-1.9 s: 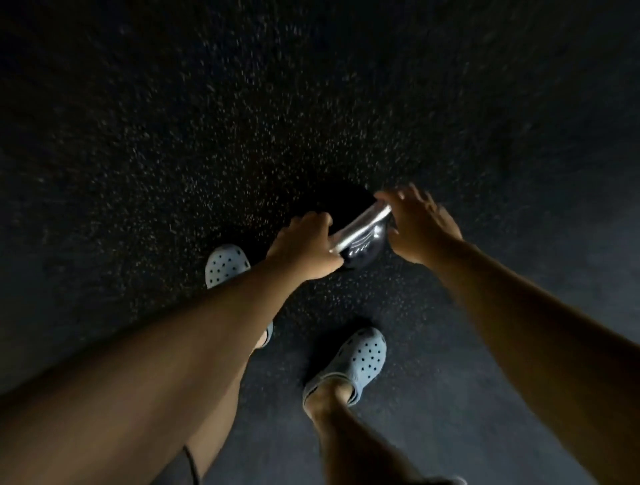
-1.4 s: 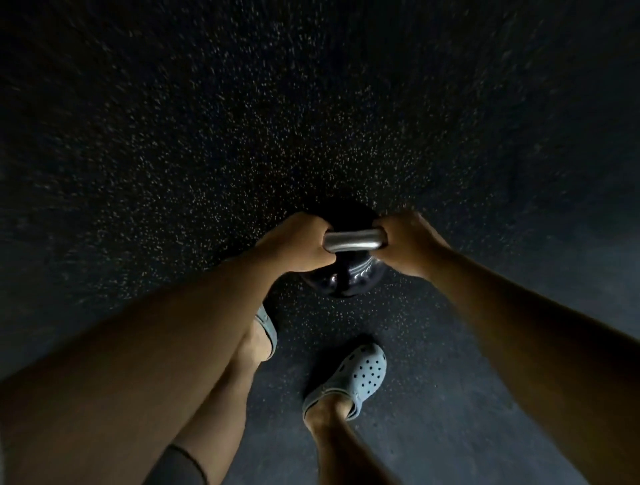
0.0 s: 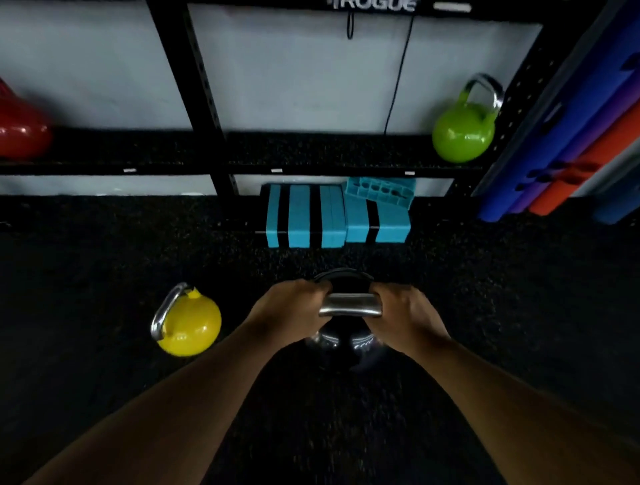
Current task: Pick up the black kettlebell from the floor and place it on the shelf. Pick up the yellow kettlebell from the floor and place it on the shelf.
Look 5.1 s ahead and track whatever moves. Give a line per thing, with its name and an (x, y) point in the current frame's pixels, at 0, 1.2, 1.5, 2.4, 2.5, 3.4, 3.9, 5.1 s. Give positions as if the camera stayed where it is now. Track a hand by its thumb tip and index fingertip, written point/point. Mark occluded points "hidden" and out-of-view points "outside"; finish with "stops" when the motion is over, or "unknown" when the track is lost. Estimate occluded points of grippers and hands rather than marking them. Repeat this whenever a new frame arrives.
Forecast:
black kettlebell: (346, 328) (271, 122) (272, 127) stops
yellow kettlebell: (187, 323) (187, 323) (187, 323) (187, 323) (187, 323) (187, 323) (192, 321) (143, 147)
left hand: (325, 301)/(325, 292) (259, 94)/(262, 84) (261, 92)/(261, 87) (217, 120)/(209, 106) (200, 137)/(193, 123) (169, 324)/(162, 324) (158, 310)/(158, 312) (93, 99)/(92, 99)
right hand: (366, 301)/(365, 301) (280, 99)/(278, 92) (282, 93)/(282, 89) (241, 95)/(233, 82) (225, 110)/(217, 98) (184, 296)/(181, 293) (183, 294)/(183, 288) (114, 102)/(126, 104)

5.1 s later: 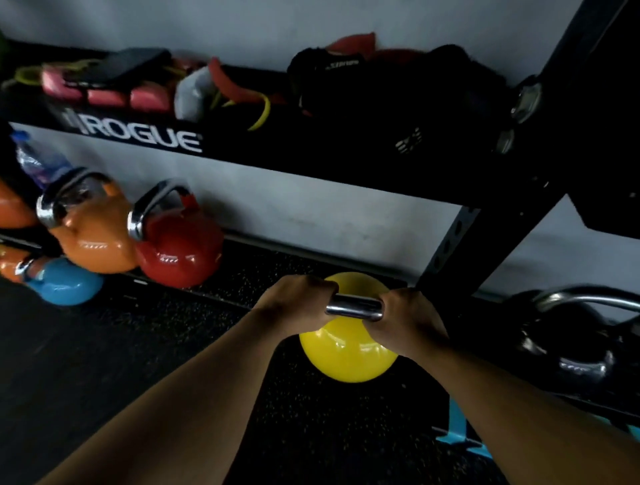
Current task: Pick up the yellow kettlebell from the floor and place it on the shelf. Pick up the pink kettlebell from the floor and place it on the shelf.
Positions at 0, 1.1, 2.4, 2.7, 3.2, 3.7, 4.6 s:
yellow kettlebell: (349, 330) (346, 293) hidden hidden hidden hidden (339, 280)
pink kettlebell: outside outside outside outside outside outside (183, 380)
left hand: (337, 305)/(329, 296) (328, 238)/(333, 237) outside outside outside outside (127, 378)/(112, 383)
right hand: (366, 316)/(376, 309) (366, 249)/(373, 234) outside outside outside outside (171, 371)/(184, 362)

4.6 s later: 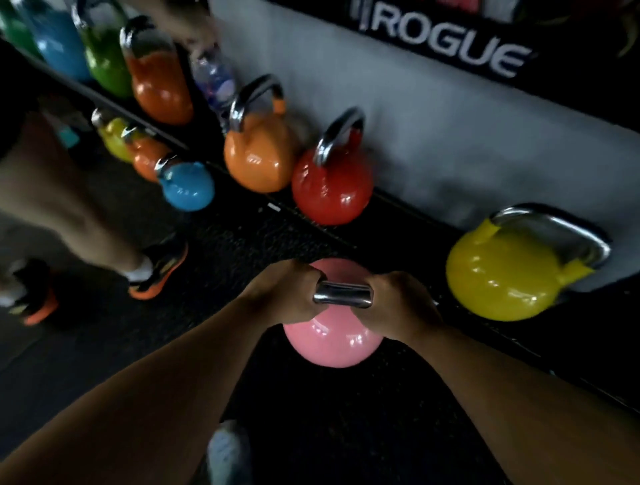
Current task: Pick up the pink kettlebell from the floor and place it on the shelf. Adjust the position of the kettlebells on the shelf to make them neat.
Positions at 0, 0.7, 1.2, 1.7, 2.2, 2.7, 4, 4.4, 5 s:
pink kettlebell: (335, 315) (409, 220) stops
left hand: (322, 300)/(310, 300) (412, 187)/(411, 180) (419, 167)/(420, 163) (420, 168)/(425, 152) (477, 210)/(511, 187) outside outside outside outside
right hand: (359, 306)/(369, 302) (439, 198)/(443, 182) (446, 180)/(458, 172) (449, 182)/(461, 170) (533, 226)/(533, 203) outside outside outside outside

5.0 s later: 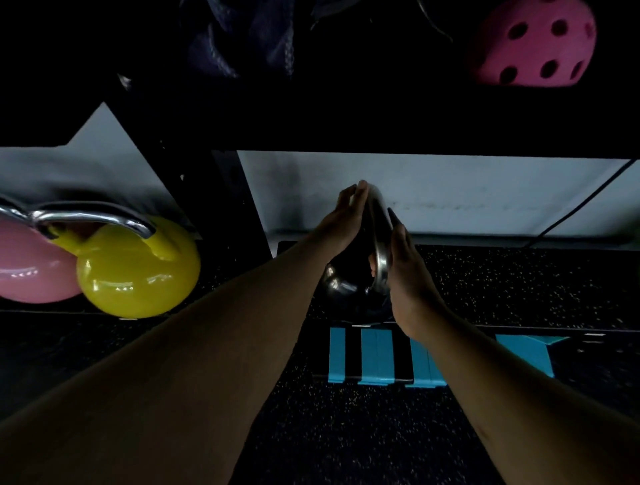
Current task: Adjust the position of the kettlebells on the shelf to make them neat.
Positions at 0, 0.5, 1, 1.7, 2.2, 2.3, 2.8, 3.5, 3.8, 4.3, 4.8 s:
left hand: (364, 183)/(358, 183) (359, 182)/(356, 183) (360, 184)/(357, 184) (358, 222)/(356, 205) (260, 288)/(275, 264) (226, 286)/(243, 260) (30, 244)/(43, 224) (64, 202)/(83, 184) (69, 193)/(77, 177) (98, 182)/(123, 180) (103, 180)/(125, 171)
right hand: (398, 219)/(383, 207) (391, 223)/(381, 208) (392, 227)/(382, 212) (386, 233)/(392, 223) (320, 296)/(328, 268) (279, 297)/(288, 270) (79, 251)/(99, 231) (69, 213)/(120, 218) (79, 214)/(106, 220) (96, 222)/(109, 208) (84, 215)/(111, 200)

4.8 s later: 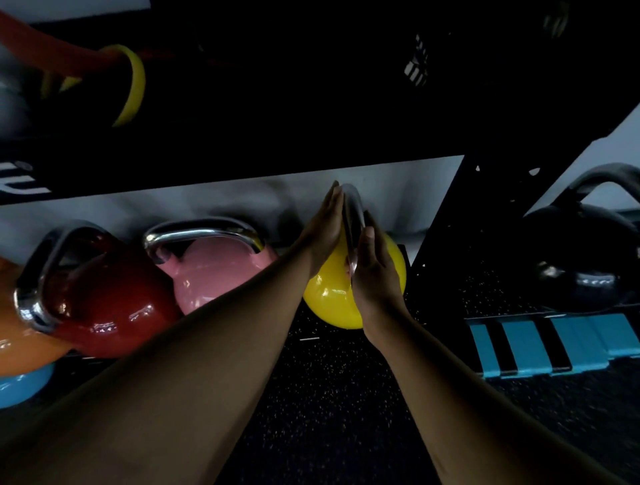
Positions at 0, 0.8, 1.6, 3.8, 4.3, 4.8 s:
yellow kettlebell: (350, 278) (353, 280) (331, 277) stops
pink kettlebell: (220, 272) (220, 272) (239, 284) hidden hidden (236, 289)
left hand: (338, 194)/(334, 184) (338, 197)/(336, 190) (182, 231)/(183, 219) unknown
right hand: (370, 229)/(368, 212) (363, 234)/(365, 213) (215, 239)/(227, 214) unknown

